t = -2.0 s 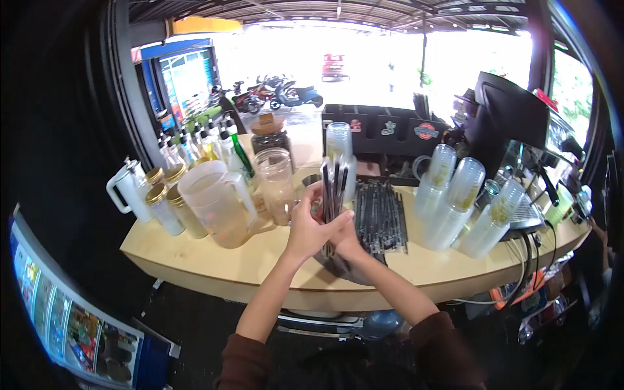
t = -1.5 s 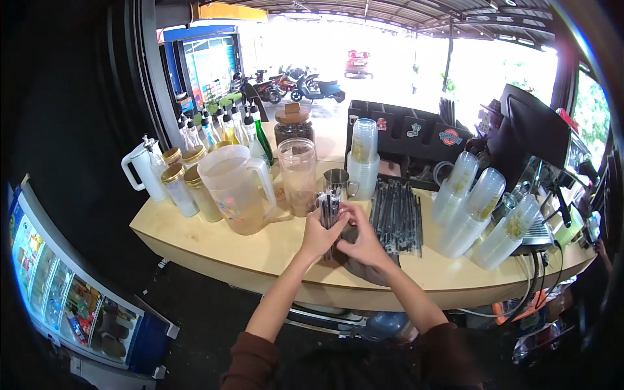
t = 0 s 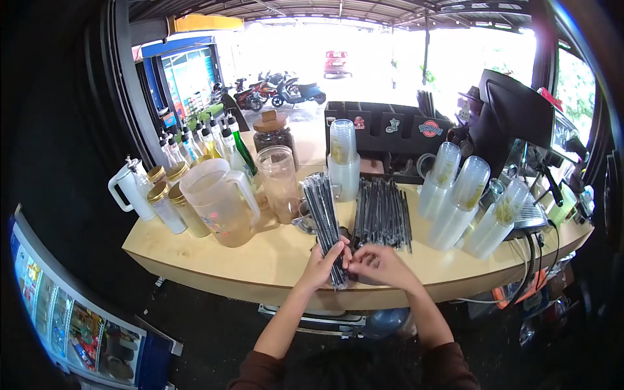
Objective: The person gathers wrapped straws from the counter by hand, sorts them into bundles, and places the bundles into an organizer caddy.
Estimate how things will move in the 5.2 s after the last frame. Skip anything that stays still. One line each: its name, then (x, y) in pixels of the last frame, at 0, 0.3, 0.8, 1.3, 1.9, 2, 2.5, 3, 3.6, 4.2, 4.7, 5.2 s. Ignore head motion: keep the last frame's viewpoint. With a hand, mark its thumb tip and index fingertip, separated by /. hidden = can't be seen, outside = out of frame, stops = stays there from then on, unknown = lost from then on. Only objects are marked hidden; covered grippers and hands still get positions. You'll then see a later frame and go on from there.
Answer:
bundle of wrapped black straws: (326, 226) (348, 235) (344, 231) (343, 230) (341, 229) (341, 229) (327, 228) (335, 232) (305, 222) (329, 213) (349, 222) (358, 219)
left hand: (342, 243)/(348, 243) (356, 252)/(364, 251) (352, 247)/(359, 244) (354, 248)/(358, 247) (348, 243)/(354, 243) (346, 241)/(352, 242) (334, 239)/(343, 239) (340, 247)/(350, 246) (322, 229)/(333, 232) (338, 222)/(347, 223) (347, 232)/(357, 236) (353, 234)/(362, 236)
right hand: (352, 270)/(352, 258) (355, 229)/(357, 229) (359, 224)/(362, 222) (349, 225)/(356, 222) (352, 221)/(357, 223) (354, 219)/(356, 220) (367, 203)/(360, 206) (342, 217)/(349, 216) (366, 205)/(366, 203) (351, 248)/(344, 233) (374, 193)/(370, 207) (361, 208)/(366, 207)

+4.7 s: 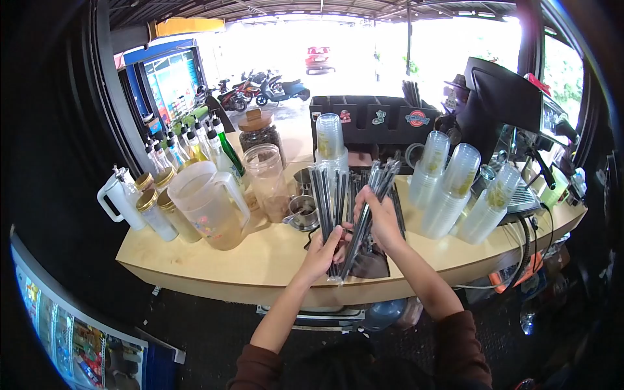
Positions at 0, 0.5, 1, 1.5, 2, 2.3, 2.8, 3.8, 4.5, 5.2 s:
bundle of wrapped black straws: (341, 216) (350, 213) (375, 215) (377, 210) (330, 245) (355, 223) (357, 217) (369, 218) (384, 233) (371, 221)
left hand: (340, 227)/(350, 230) (346, 229)/(355, 230) (340, 227)/(351, 229) (329, 226)/(342, 230) (327, 219)/(337, 214) (340, 233)/(354, 234) (339, 227)/(348, 230) (347, 230)/(359, 233) (317, 217)/(328, 219) (341, 225)/(353, 229)
right hand: (365, 186)/(361, 200) (352, 202)/(357, 201) (377, 182)/(376, 195) (360, 198)/(365, 202) (347, 260)/(331, 246) (350, 213)/(350, 210) (355, 200)/(358, 209) (360, 201)/(366, 206) (371, 225)/(373, 216) (355, 205)/(353, 206)

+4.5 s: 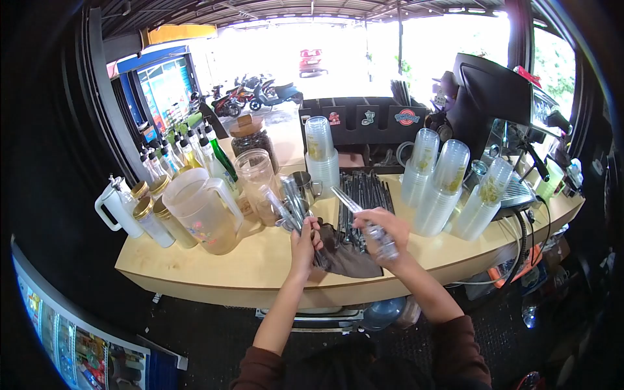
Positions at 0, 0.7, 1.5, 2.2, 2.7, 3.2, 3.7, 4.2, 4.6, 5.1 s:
bundle of wrapped black straws: (372, 232) (359, 221) (364, 213) (366, 214) (370, 214) (338, 250) (361, 219) (311, 219) (309, 224) (364, 171)
left hand: (307, 219)/(318, 221) (330, 226)/(343, 230) (331, 220)/(340, 218) (342, 225)/(352, 225) (346, 229)/(358, 233) (322, 209)/(338, 212) (348, 237)/(344, 230) (327, 242)/(322, 237) (329, 236)/(324, 236) (383, 191)/(374, 194)
right hand: (357, 224)/(359, 216) (342, 206)/(340, 207) (354, 195)/(356, 201) (349, 203)/(354, 203) (353, 204)/(352, 200) (345, 250)/(331, 236) (336, 211)/(342, 210) (293, 219)/(298, 209) (296, 218)/(286, 200) (349, 148)/(349, 150)

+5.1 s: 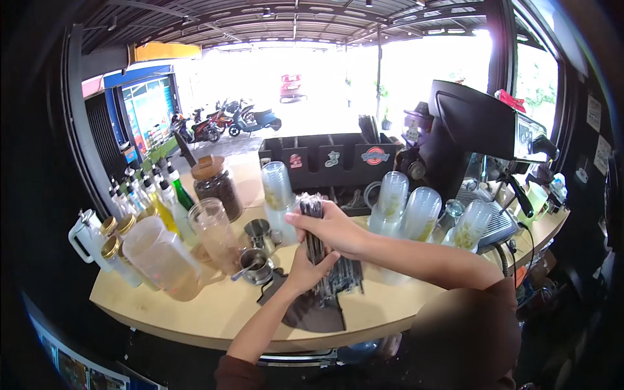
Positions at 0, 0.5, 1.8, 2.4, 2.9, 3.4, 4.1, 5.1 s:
bundle of wrapped black straws: (314, 234) (393, 110) (371, 130) (375, 126) (371, 128) (367, 131) stops
left hand: (338, 252)/(329, 255) (360, 135)/(349, 127) (360, 101)/(356, 105) (371, 113)/(357, 96) (346, 152)/(334, 122) (329, 274)/(326, 255) (325, 276)/(323, 262) (314, 270)/(314, 258)
right hand: (290, 216)/(294, 215) (387, 75)/(388, 83) (364, 134)/(383, 100) (371, 138)/(377, 100) (349, 142)/(342, 102) (336, 254)/(354, 243) (349, 252)/(358, 244) (352, 256)/(363, 248)

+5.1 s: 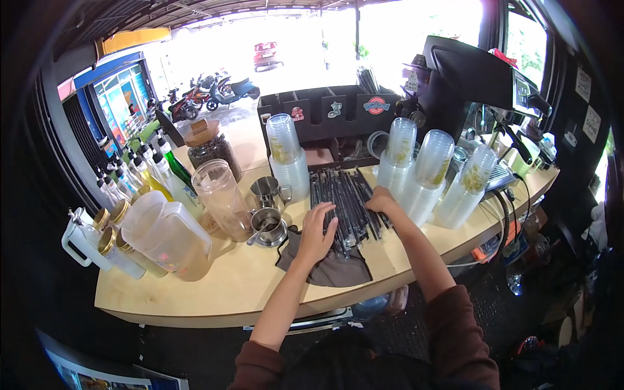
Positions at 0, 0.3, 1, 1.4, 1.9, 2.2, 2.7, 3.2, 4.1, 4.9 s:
bundle of wrapped black straws: (371, 203) (371, 201) (270, 215) (242, 246) (247, 248) (262, 236) (315, 220) (334, 222) (318, 230) (313, 230)
left hand: (336, 220)/(333, 207) (335, 219)/(332, 208) (288, 225)/(259, 196) (259, 235)/(254, 237) (270, 246)/(266, 243) (277, 225)/(274, 226) (333, 237)/(338, 241) (349, 245)/(353, 245) (337, 251)/(329, 226) (331, 249)/(327, 236)
right hand: (365, 205)/(374, 197) (365, 208)/(376, 201) (259, 240)/(259, 224) (259, 274)/(246, 227) (251, 264)/(237, 214) (286, 283)/(280, 257) (327, 272)/(322, 261) (341, 222)/(349, 226) (340, 231)/(342, 228) (341, 224)/(342, 219)

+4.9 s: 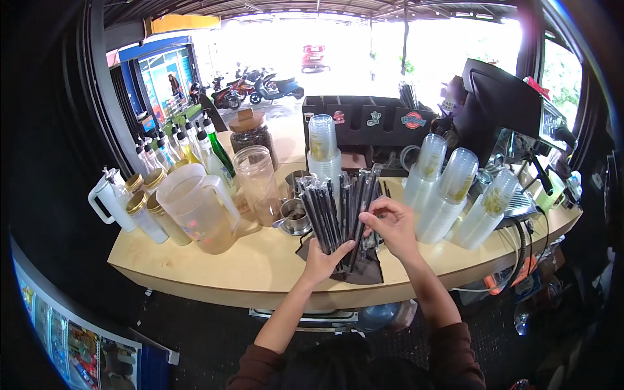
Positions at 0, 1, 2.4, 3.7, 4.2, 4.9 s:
bundle of wrapped black straws: (337, 220) (328, 206) (341, 218) (347, 214) (339, 216) (348, 214)
left hand: (351, 241)/(349, 230) (342, 221)/(347, 219) (346, 233)/(354, 233) (346, 228)/(356, 235) stops
right hand: (363, 217)/(365, 213) (351, 252)/(339, 241) (360, 200)/(350, 198) (348, 211)/(355, 217) (374, 191)/(372, 201) (360, 197)/(366, 201)

